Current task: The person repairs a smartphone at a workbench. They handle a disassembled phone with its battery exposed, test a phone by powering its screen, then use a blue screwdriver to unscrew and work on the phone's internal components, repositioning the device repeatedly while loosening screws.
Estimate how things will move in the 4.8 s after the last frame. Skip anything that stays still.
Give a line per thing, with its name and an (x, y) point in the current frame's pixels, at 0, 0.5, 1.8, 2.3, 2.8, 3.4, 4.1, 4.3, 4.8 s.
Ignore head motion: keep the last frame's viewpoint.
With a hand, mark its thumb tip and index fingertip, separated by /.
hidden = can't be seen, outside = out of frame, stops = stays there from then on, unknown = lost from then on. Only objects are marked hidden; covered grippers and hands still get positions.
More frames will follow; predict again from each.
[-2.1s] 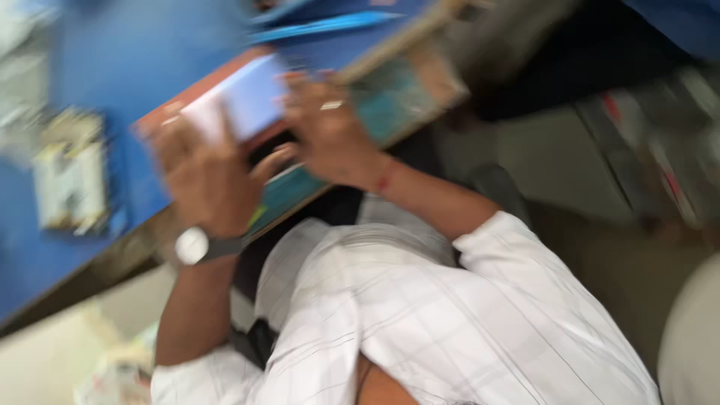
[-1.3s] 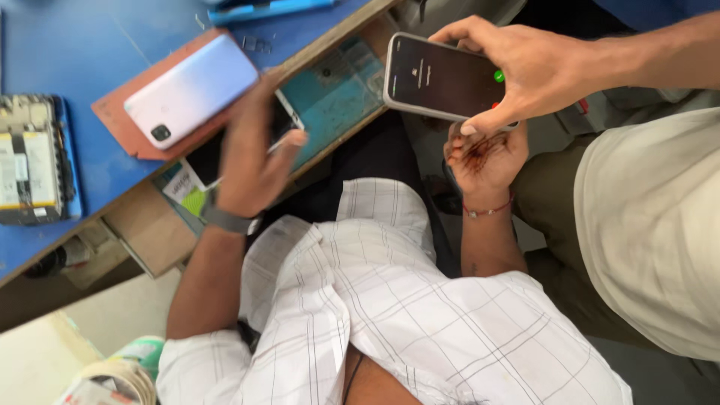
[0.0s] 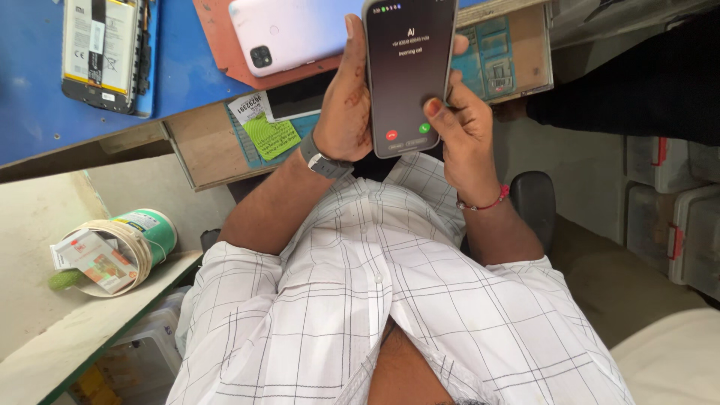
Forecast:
lavender-blue gradient smartphone: (296, 32) (296, 32) (331, 24) (341, 25) (315, 38) (318, 20) (322, 18) (326, 35) (362, 30)
gray-cased smartphone with call screen: (409, 68) (426, 55) outside outside outside stops
left hand: (346, 31)/(436, 31) (347, 17)/outside outside outside (267, 43)/outside (281, 47)/outside (246, 4)/outside (217, 19)/outside (293, 21)/outside
right hand: (433, 105)/(419, 92) (429, 119)/(435, 48) outside outside (293, 25)/outside (307, 38)/outside outside outside outside

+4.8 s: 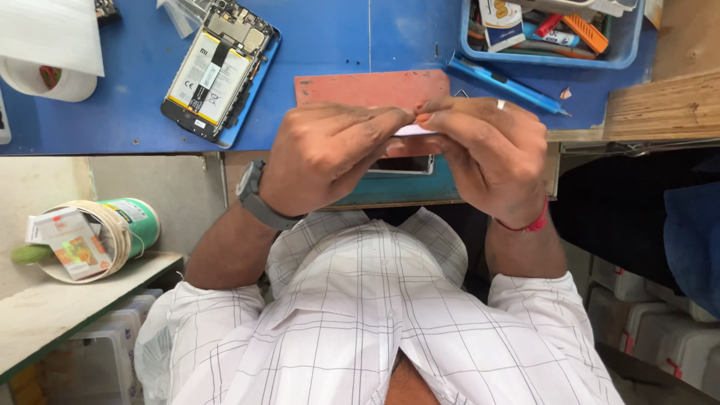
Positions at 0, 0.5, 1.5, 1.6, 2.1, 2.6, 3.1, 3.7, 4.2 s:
lavender-blue gradient smartphone: (412, 127) (402, 121) (370, 127) (366, 129) (389, 147) (435, 157) (441, 152) (411, 115) (406, 114)
red rubber mat: (374, 101) (374, 101) (374, 101) (374, 101) (383, 112) (384, 104) stops
left hand: (395, 146)/(403, 113) (365, 138)/(379, 112) (322, 135)/(327, 113) (324, 138)/(330, 115) (369, 157)/(374, 136) (404, 169)/(406, 149) (402, 158)/(404, 113) (371, 136)/(374, 112) (383, 123)/(383, 105)
right hand: (428, 131)/(440, 116) (449, 123)/(470, 100) (399, 132)/(385, 123) (381, 133)/(363, 123) (414, 144)/(407, 142) (449, 165)/(470, 139) (472, 150)/(477, 145) (472, 105)/(479, 83) (452, 120)/(436, 104)

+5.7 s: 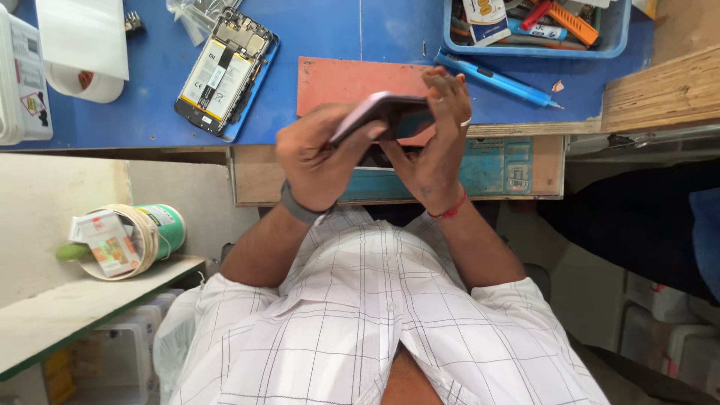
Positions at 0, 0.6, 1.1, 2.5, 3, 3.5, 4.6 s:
lavender-blue gradient smartphone: (385, 117) (363, 105) (364, 89) (361, 131) (415, 160) (447, 170) (405, 169)
left hand: (377, 126)/(369, 108) (347, 109)/(338, 91) (366, 108)/(355, 76) (363, 169)/(340, 93) (400, 153)/(383, 80) (407, 127)/(384, 95) (329, 155)/(355, 140)
right hand: (376, 126)/(432, 90) (370, 127)/(398, 89) (362, 114)/(403, 61) (351, 181)/(394, 107) (412, 204)/(404, 141) (437, 199)/(436, 141) (449, 215)/(460, 184)

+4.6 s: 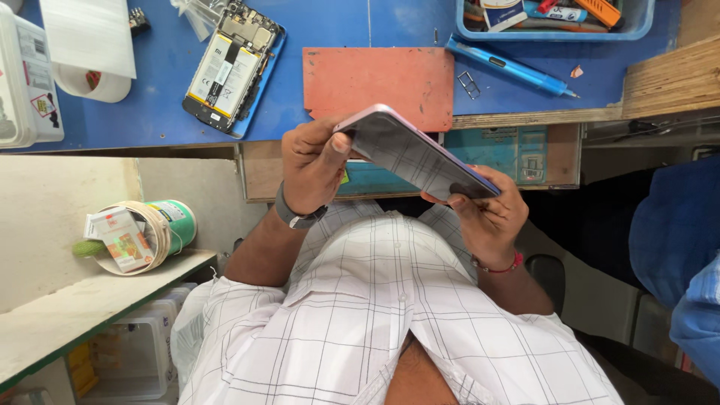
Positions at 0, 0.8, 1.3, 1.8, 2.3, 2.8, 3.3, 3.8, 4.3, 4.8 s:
lavender-blue gradient smartphone: (414, 154) (397, 173) (400, 178) (411, 174) (409, 170) (420, 203) (389, 185) (375, 126) (344, 159) (344, 122)
left hand: (340, 141)/(365, 126) (350, 163)/(365, 148) (374, 174)/(379, 156) (389, 183)/(393, 157) (378, 184)/(370, 151) (402, 216)/(403, 198) (382, 206)/(380, 188) (365, 140)/(386, 139) (317, 132)/(326, 119) (361, 147)/(353, 119)
right hand: (458, 200)/(469, 168) (441, 194)/(446, 166) (453, 191)/(454, 171) (472, 169)/(461, 151) (472, 176)/(454, 153) (434, 203)/(442, 188) (414, 194)/(414, 186) (387, 210)/(401, 181) (384, 214)/(385, 185) (457, 112)/(462, 105)

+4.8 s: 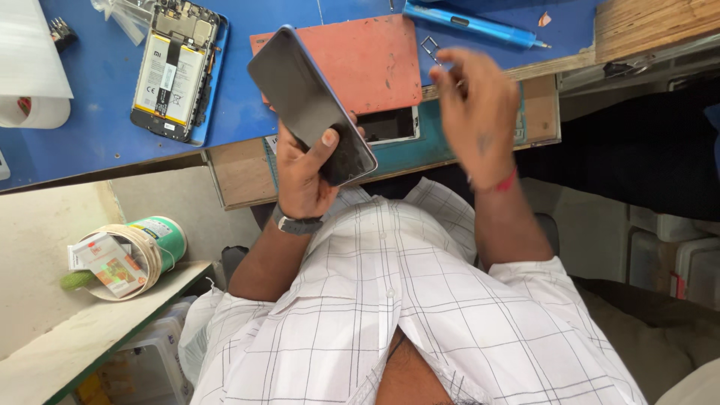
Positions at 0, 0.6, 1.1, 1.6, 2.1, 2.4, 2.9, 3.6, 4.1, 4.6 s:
lavender-blue gradient smartphone: (311, 107) (289, 102) (316, 103) (314, 108) (318, 99) (337, 102) (350, 121) (380, 145) (375, 190) (447, 158)
small SIM card tray: (432, 49) (467, 79) (439, 136) (404, 148) (389, 149) hidden hidden hidden hidden hidden
left hand: (333, 132)/(320, 103) (314, 133)/(300, 100) (325, 125)/(336, 119) (338, 127)/(345, 116) (343, 116)/(336, 98) (362, 120)/(351, 99) (310, 123)/(331, 71) (328, 212)/(389, 79) (353, 185)/(368, 144) (372, 179)/(372, 161)
right hand: (429, 79)/(433, 70) (457, 76)/(474, 80) (432, 150)/(454, 130) (407, 152)/(429, 143) (376, 167)/(397, 155) (396, 166)/(416, 146) (424, 161)/(433, 138) (377, 188)/(413, 112) (385, 209)/(402, 157) (457, 197)/(480, 139)

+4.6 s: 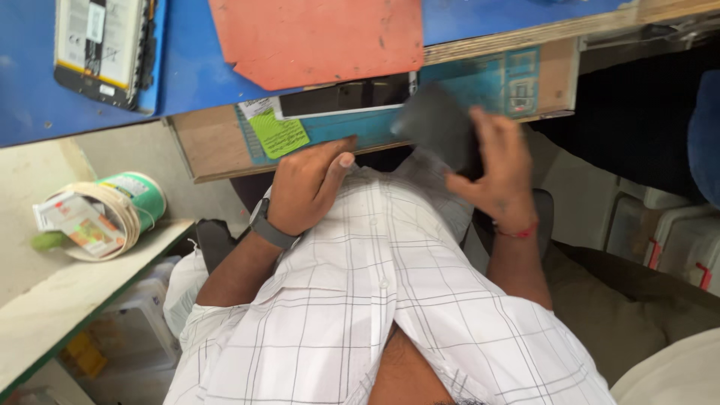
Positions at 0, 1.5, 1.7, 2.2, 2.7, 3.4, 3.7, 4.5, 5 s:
lavender-blue gradient smartphone: (439, 126) (449, 107) stops
disassembled phone with exposed battery: (103, 39) outside (113, 1) (23, 35) outside outside outside (337, 23) (354, 24)
left hand: (353, 155)/(354, 133) (161, 31)/outside (161, 37)/outside (87, 43)/outside (167, 45)/outside (163, 44)/outside (205, 57)/(96, 23) (330, 83)/outside (178, 35)/outside
right hand: (447, 171)/(476, 109) (460, 170)/(441, 126) (419, 154)/(411, 126) (418, 141)/(412, 120) (425, 138)/(419, 118) (401, 144)/(392, 125) (333, 113)/(315, 63) outside outside

